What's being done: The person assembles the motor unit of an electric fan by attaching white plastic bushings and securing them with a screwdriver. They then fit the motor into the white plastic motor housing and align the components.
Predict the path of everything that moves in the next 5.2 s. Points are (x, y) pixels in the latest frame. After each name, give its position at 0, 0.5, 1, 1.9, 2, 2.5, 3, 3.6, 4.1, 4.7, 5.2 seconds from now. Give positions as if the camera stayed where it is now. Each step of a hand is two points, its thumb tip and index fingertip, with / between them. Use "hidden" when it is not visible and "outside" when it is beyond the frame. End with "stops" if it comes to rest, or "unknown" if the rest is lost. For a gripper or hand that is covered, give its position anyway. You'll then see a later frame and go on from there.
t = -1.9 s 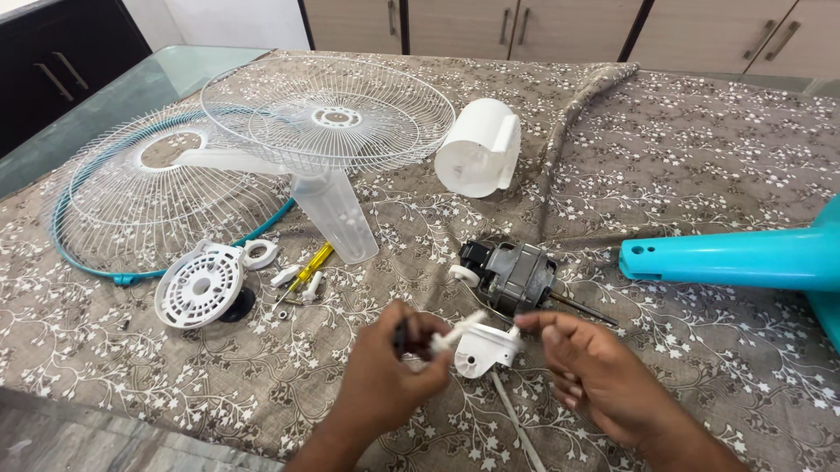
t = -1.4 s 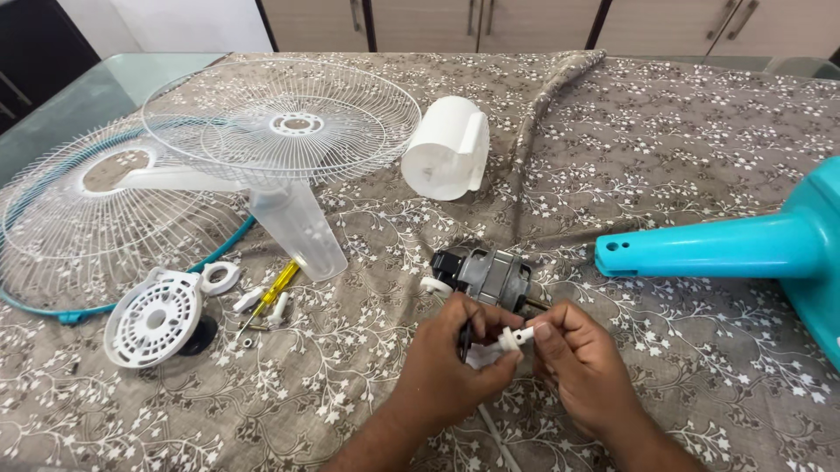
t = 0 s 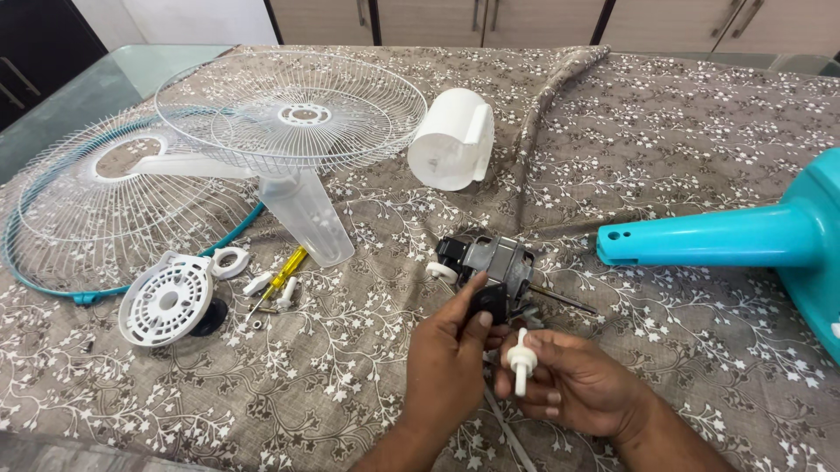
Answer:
white plastic gear shaft: (522, 359) (535, 356) (535, 334) (511, 301) (504, 300) (494, 289) (500, 298) (520, 303) (515, 298) (556, 268) (595, 252)
black plastic gearbox cover: (488, 304) (523, 316) (515, 324) (528, 297) (525, 298) (531, 286) (560, 294) (532, 308) (525, 292) (559, 278) (594, 263)
left hand: (488, 314)/(489, 278) (507, 329)/(512, 307) (550, 365)/(518, 311) (498, 301)/(503, 286) (518, 314)/(502, 287) (495, 302)/(489, 284) (499, 307)/(499, 286) (520, 318)/(518, 293) (519, 310)/(509, 287) (517, 307)/(470, 266) (490, 311)/(409, 273)
right hand: (531, 335)/(510, 358) (545, 332)/(530, 346) (549, 309)/(528, 314) (524, 318)/(537, 317) (517, 321)/(536, 319) (532, 295)/(542, 301) (562, 289)/(553, 303) (539, 296)/(521, 309) (552, 290)/(528, 292) (583, 259)/(566, 266) (619, 253)/(607, 253)

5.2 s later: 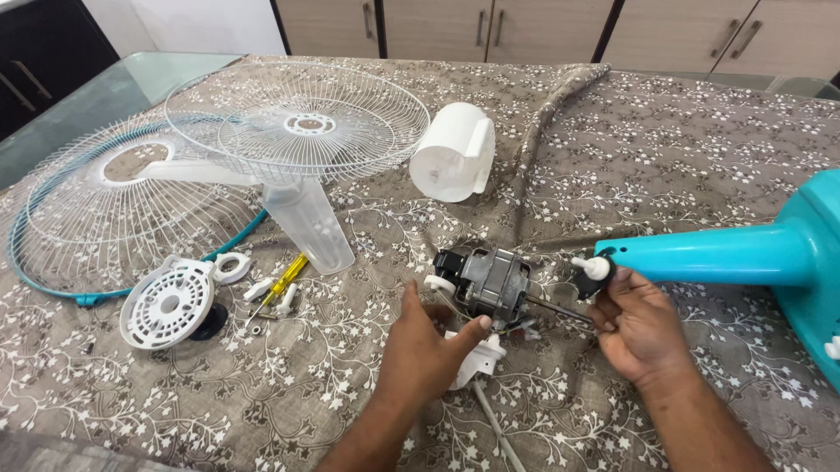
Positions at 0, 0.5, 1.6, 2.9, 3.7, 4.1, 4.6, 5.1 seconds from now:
white plastic gear shaft: (595, 267) (579, 275) (596, 274) (530, 324) (538, 321) stops
black plastic gearbox cover: (593, 278) (576, 286) (593, 288) (542, 321) (525, 324) stops
grey fan motor with white bracket and cord: (495, 285) (498, 283) (512, 336) (504, 360) (517, 362) stops
left hand: (488, 324)/(410, 284) (466, 264)/(448, 277) (491, 325)/(493, 296) (453, 363)/(509, 325) (485, 356)/(511, 326) (490, 353)/(511, 326) (481, 359)/(512, 320) (483, 358)/(514, 323)
right hand: (617, 269)/(606, 269) (601, 275)/(588, 283) (619, 274)/(601, 271) (555, 332)/(550, 325) (534, 327)/(530, 327) (535, 323)/(531, 326) (527, 331)/(519, 313) (528, 325)/(512, 331)

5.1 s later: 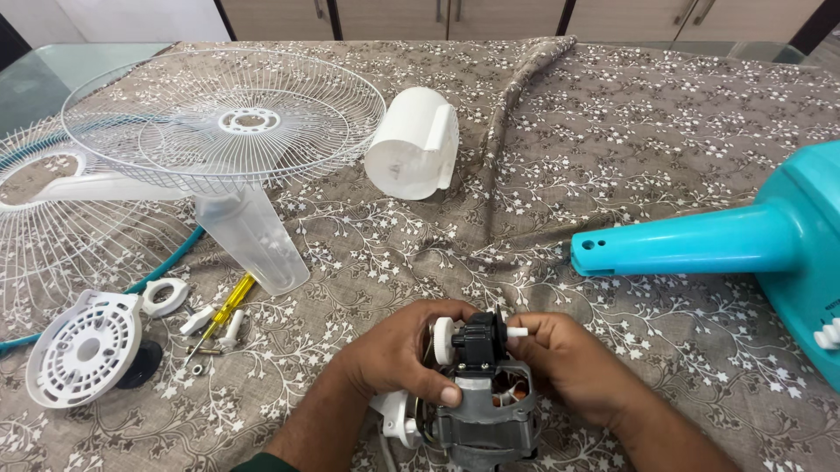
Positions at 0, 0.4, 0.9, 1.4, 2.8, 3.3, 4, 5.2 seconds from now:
white plastic gear shaft: (516, 333) (517, 336) hidden hidden hidden hidden (527, 346) (509, 333)
black plastic gearbox cover: (500, 332) (501, 331) (500, 332) (500, 332) (505, 330) (508, 330) (524, 339) (510, 309)
grey fan motor with white bracket and cord: (486, 416) (484, 416) (488, 414) (488, 413) (496, 395) (495, 394) (464, 344) (447, 297)
left hand: (453, 397)/(488, 342) (454, 394)/(489, 342) (459, 392)/(488, 343) (458, 390)/(488, 341) (487, 381)/(478, 301) outside (462, 388)/(414, 342) (498, 345)/(500, 301)
right hand: (504, 339)/(487, 345) (513, 307)/(491, 301) (511, 331)/(494, 294) (511, 337)/(495, 292) (507, 313)/(486, 314) (507, 319)/(491, 308) (527, 321)/(524, 320) (517, 310)/(523, 308)

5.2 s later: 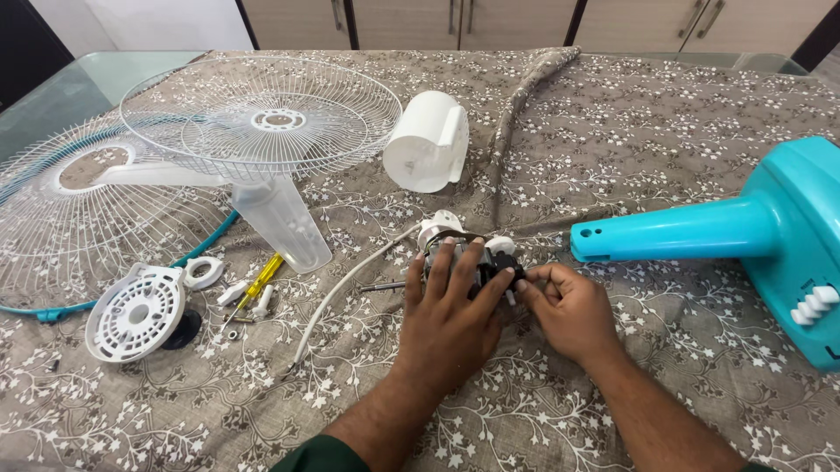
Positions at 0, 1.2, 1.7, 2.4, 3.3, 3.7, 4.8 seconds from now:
left hand: (501, 311)/(503, 271) (494, 310)/(505, 273) (497, 307)/(503, 272) (492, 305)/(503, 272) (500, 307)/(505, 271) (482, 331)/(487, 260) (226, 318)/(223, 304)
right hand: (519, 287)/(525, 286) (550, 274)/(544, 280) (533, 287)/(532, 277) (526, 280)/(529, 275) (527, 277)/(528, 270) (529, 282)/(527, 269) (411, 433)/(417, 405)

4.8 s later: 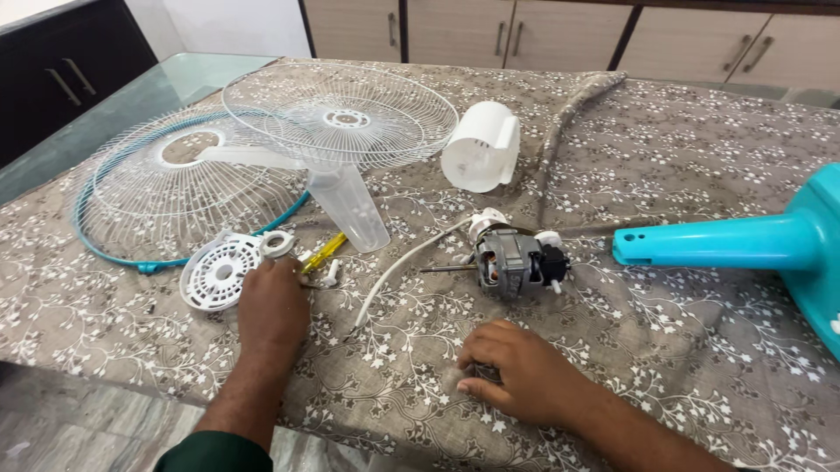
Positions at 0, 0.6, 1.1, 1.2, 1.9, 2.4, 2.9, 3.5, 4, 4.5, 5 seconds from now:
yellow screwdriver: (319, 257) (476, 276) (609, 305) (597, 305) (591, 304) (588, 309) (588, 300) (588, 295) (591, 291) (605, 291) (596, 289)
left hand: (299, 279)/(297, 268) (421, 262)/(417, 260) (561, 290)/(552, 237) (561, 295)/(554, 238) (563, 290)/(554, 241) (563, 288)/(548, 226) (535, 294)/(496, 220) (533, 293)/(500, 223) (533, 294)/(501, 224) (533, 300)/(492, 220) (538, 305)/(502, 226)
right hand: (463, 390)/(467, 368) (544, 326)/(573, 267) (606, 318)/(614, 296) (600, 318)/(604, 307) (591, 318)/(594, 309) (584, 319)/(590, 315) (596, 309)/(585, 313) (592, 302)/(590, 315) (594, 305)/(598, 322) (596, 297)/(606, 288) (598, 295)/(600, 295)

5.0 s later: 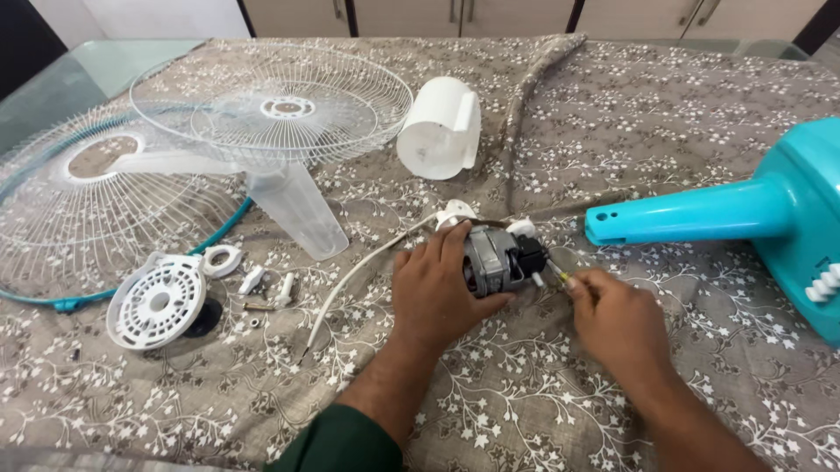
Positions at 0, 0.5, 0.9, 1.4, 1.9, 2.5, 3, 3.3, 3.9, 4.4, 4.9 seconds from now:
right hand: (569, 286)/(571, 285) (574, 280)/(578, 268) (566, 284)/(576, 269) (571, 282)/(582, 268) (575, 279)/(582, 277) (559, 282)/(581, 273) (568, 284)/(578, 281) (565, 281)/(579, 277) (562, 279)/(561, 288) (569, 270)/(550, 284) (555, 277)/(566, 273)

